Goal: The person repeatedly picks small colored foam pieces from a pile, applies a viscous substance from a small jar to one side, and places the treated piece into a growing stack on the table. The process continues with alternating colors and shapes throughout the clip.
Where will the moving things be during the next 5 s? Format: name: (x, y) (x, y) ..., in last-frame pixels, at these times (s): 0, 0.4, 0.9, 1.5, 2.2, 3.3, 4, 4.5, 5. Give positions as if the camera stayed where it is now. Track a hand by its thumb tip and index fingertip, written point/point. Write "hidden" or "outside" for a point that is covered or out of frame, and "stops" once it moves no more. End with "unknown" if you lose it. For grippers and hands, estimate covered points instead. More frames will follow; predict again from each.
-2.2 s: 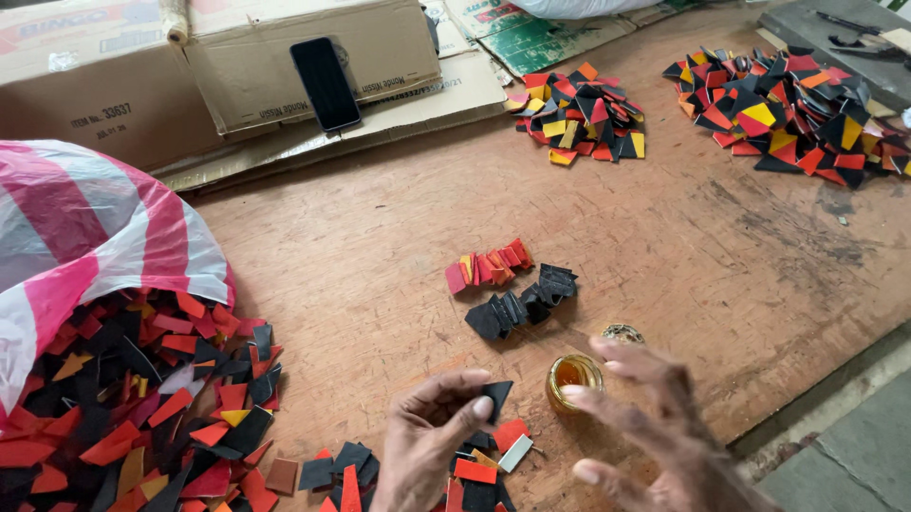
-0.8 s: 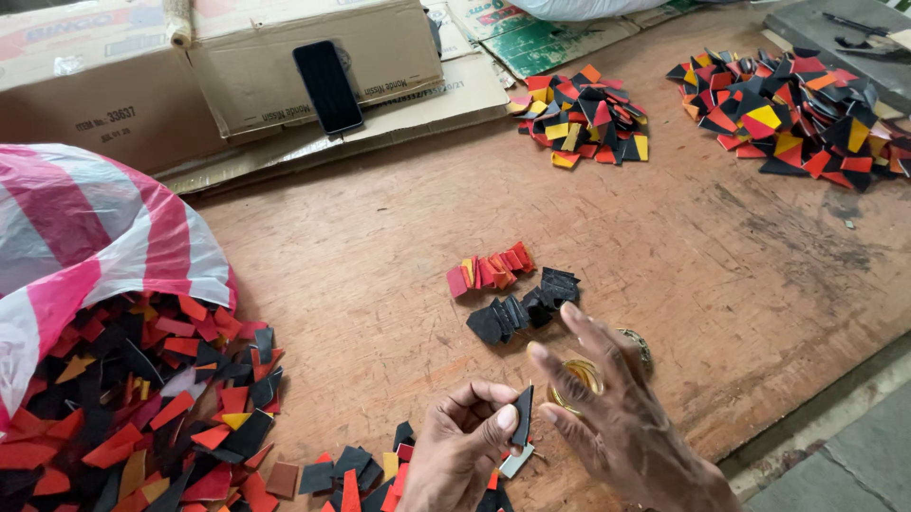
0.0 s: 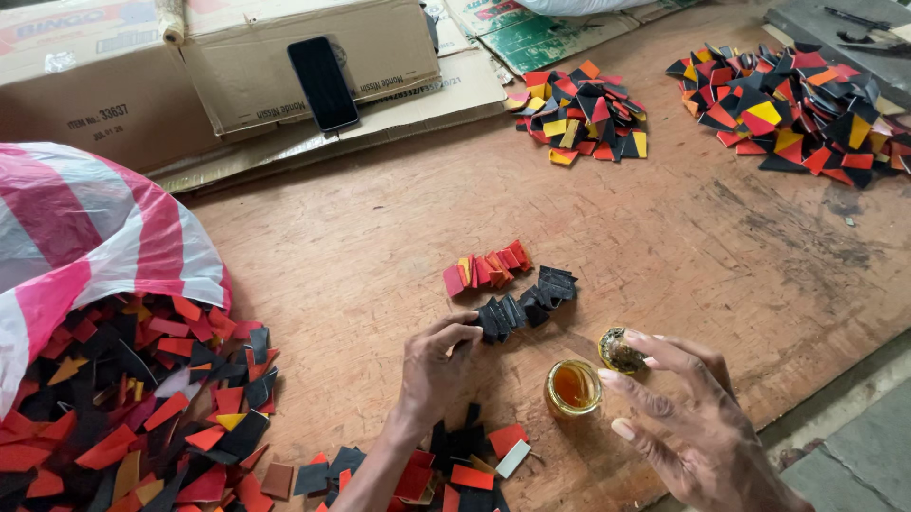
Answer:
small black foam piece: hidden hidden hidden (468, 390) (489, 400) (506, 390) (468, 330) (469, 318) (469, 318)
left hand: (476, 334)/(484, 328) (397, 370)/(397, 357) (461, 446)/(456, 410) (466, 412)/(458, 377) (486, 402)/(478, 387) (497, 398)/(502, 382) (463, 345)/(468, 338) (456, 343)/(462, 331) (441, 440)/(431, 416)
right hand: (618, 425)/(609, 380) (617, 427)/(602, 373) (604, 428)/(582, 369) (588, 424)/(575, 382) (604, 444)/(602, 382) (555, 441)/(519, 412) (612, 385)/(609, 317) (624, 401)/(619, 329) (555, 417)/(583, 312)

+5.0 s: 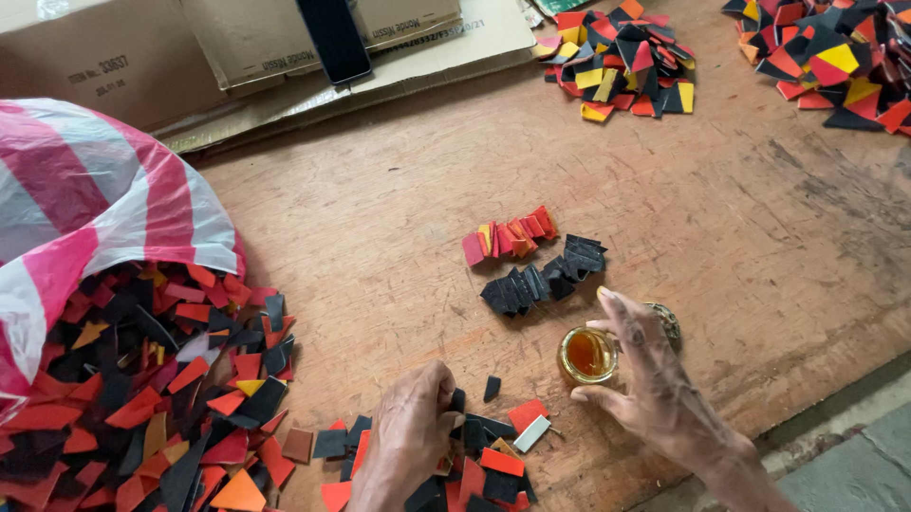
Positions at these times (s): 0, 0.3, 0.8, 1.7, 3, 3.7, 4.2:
black rectangular foam piece: hidden hidden (463, 415) (514, 384) (515, 401) (478, 307) (480, 308)
long black foam piece: hidden hidden hidden (423, 392) (423, 392) (423, 392) (441, 385)
left hand: (453, 421)/(444, 397) (448, 432)/(447, 394) (452, 435)/(456, 392) (507, 408)/(507, 369) (503, 409)/(507, 373) (472, 322)/(477, 316) (450, 388)/(435, 368)
right hand: (571, 402)/(606, 297) (600, 423)/(589, 362) (613, 412)/(602, 363) (547, 472)/(548, 384) (549, 408)/(530, 364) (626, 387)/(634, 314) (575, 400)/(606, 296)

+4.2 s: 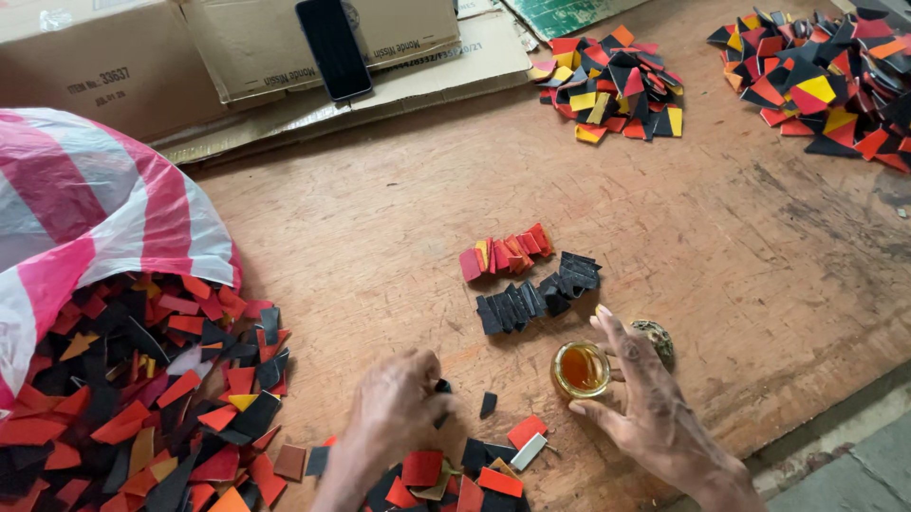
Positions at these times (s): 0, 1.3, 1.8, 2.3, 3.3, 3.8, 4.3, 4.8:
long black foam piece: (443, 394) (504, 426) (484, 401) (487, 396) (505, 422) (501, 416) (501, 410) (509, 426)
left hand: (448, 398)/(433, 377) (514, 436)/(498, 421) (501, 427)/(492, 389) (485, 408)/(482, 382) (493, 419)/(498, 381) (494, 413)/(498, 377) (493, 413)/(497, 377) (498, 426)/(503, 387)
right hand: (573, 411)/(606, 307) (527, 398)/(544, 335) (565, 384)/(556, 332) (576, 407)/(565, 355) (541, 472)/(522, 399) (541, 460)/(527, 403) (533, 496)/(505, 467) (548, 422)/(534, 381)

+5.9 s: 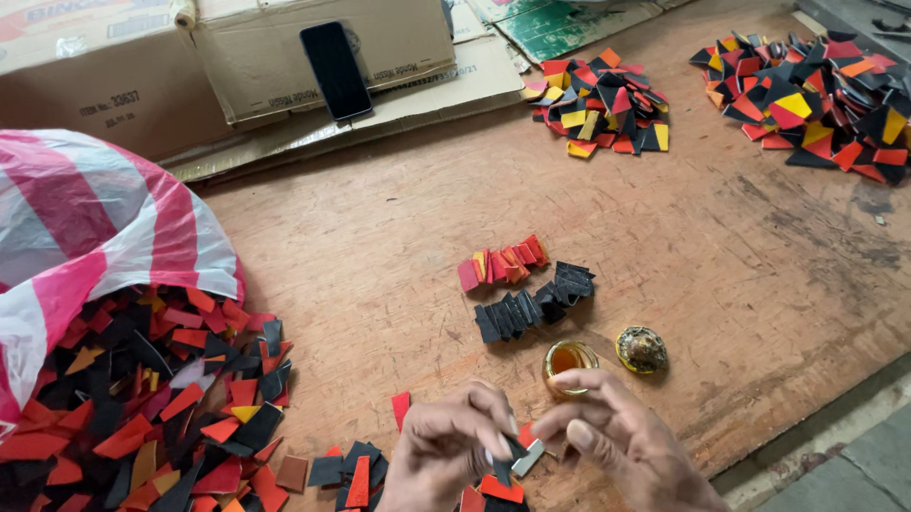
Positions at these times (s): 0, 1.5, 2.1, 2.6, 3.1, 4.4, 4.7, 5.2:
long black foam piece: (507, 457) hidden (481, 314) stops
tapered red foam piece: (401, 410) (401, 410) (401, 410) (401, 410) (409, 386) (517, 388) (516, 419) (503, 418)
left hand: (505, 442)/(502, 442) (475, 325)/(459, 321) (491, 337)/(481, 307) (445, 328)/(446, 320) (418, 401)/(402, 377) (505, 408)/(504, 379) (504, 432)/(504, 393) (495, 429)/(497, 392)
right hand: (570, 431)/(554, 385) (466, 298)/(441, 274) (547, 317)/(532, 270) (598, 403)/(635, 289) (595, 415)/(619, 313) (563, 494)/(576, 403) (530, 492)/(536, 393) (524, 498)/(516, 436)

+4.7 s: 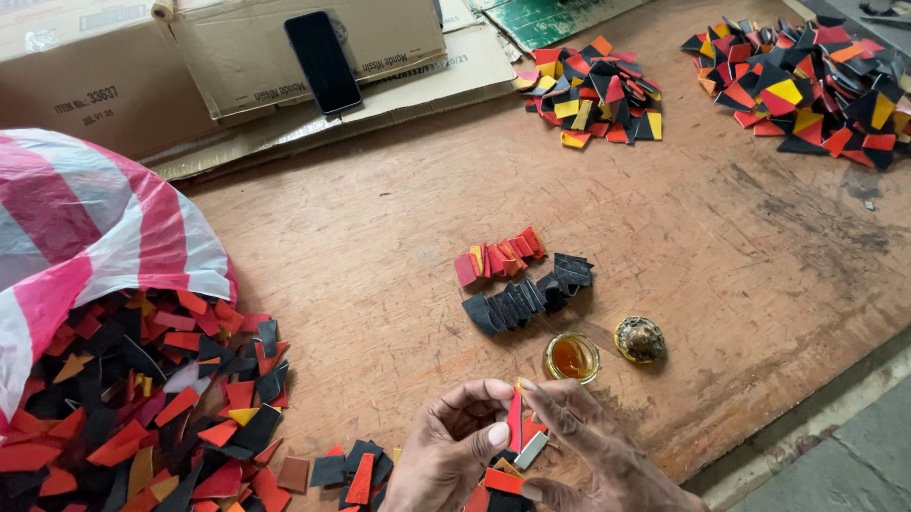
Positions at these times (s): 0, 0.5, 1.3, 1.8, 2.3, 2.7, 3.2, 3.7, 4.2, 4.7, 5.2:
tapered red foam piece: (515, 418) (503, 416) (454, 342) (479, 319) (476, 323) (471, 326) (459, 275) (461, 267) stops
square red foam piece: (429, 472) (429, 472) (429, 472) (429, 472) (429, 472) (429, 472) (429, 472) (429, 472) (432, 437) (434, 402) (438, 403)
small heap of mixed foam pieces: (441, 481) (441, 481) (441, 481) (441, 481) (441, 481) (441, 481) (441, 481) (441, 481) (432, 444) (437, 445) (454, 458)
left hand: (502, 429)/(500, 389) (493, 427)/(494, 388) (450, 349)/(451, 339) (471, 329)/(479, 323) (486, 347)/(469, 298) (485, 346)/(463, 292) (472, 288)/(451, 242) (407, 455)/(364, 390) (483, 502)/(408, 420) (426, 424)/(426, 388) (428, 395)/(431, 389)
right hand: (531, 489)/(534, 389) (525, 495)/(515, 434) (538, 498)/(521, 463) (569, 478)/(560, 425) (584, 450)/(602, 386) (587, 451)/(602, 388) (590, 464)/(602, 402) (563, 482)/(559, 429) (451, 451)/(466, 375) (516, 438)/(514, 360) (544, 408)/(581, 297)

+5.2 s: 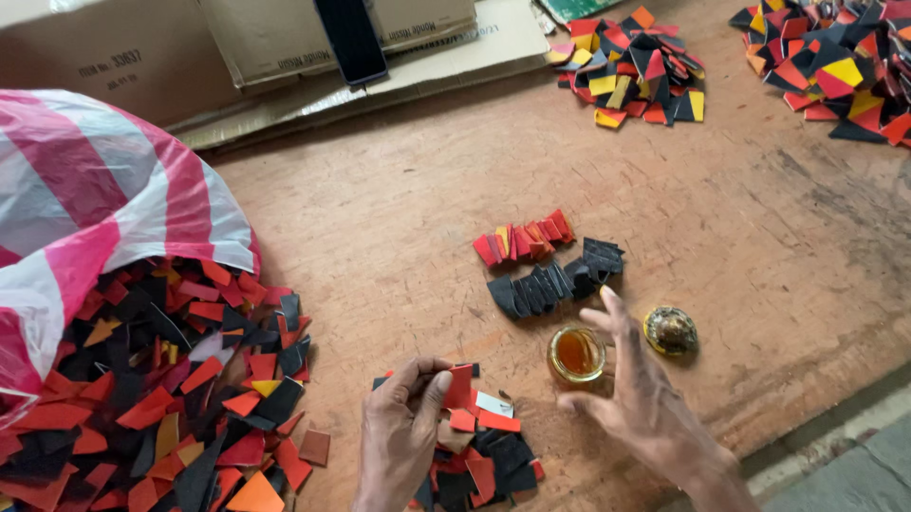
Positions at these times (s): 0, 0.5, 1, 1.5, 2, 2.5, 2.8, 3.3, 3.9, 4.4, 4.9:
square red foam piece: (457, 387) (474, 371) (492, 372) (523, 378) (513, 381) (518, 397) (482, 330) (465, 265) (481, 251) (469, 255) (469, 255)
narrow red foam piece: hidden hidden hidden hidden hidden hidden (411, 452) (411, 452) (411, 452) (411, 452) (387, 444)
left hand: (446, 379)/(449, 373) (482, 384)/(462, 361) (495, 393)/(487, 356) (512, 394)/(511, 359) (505, 396)/(505, 361) (506, 405)/(508, 367) (477, 348)/(475, 331) (465, 272)/(465, 261) (480, 250)/(474, 234) (404, 375)/(406, 366) (405, 449)/(389, 431)
right hand: (563, 398)/(607, 287) (584, 387)/(573, 340) (607, 404)/(600, 366) (554, 444)/(546, 365) (550, 444)/(535, 400) (547, 419)/(533, 361) (594, 396)/(605, 328) (675, 406)/(707, 351) (686, 393)/(705, 325) (627, 423)/(611, 356) (595, 413)/(578, 354)

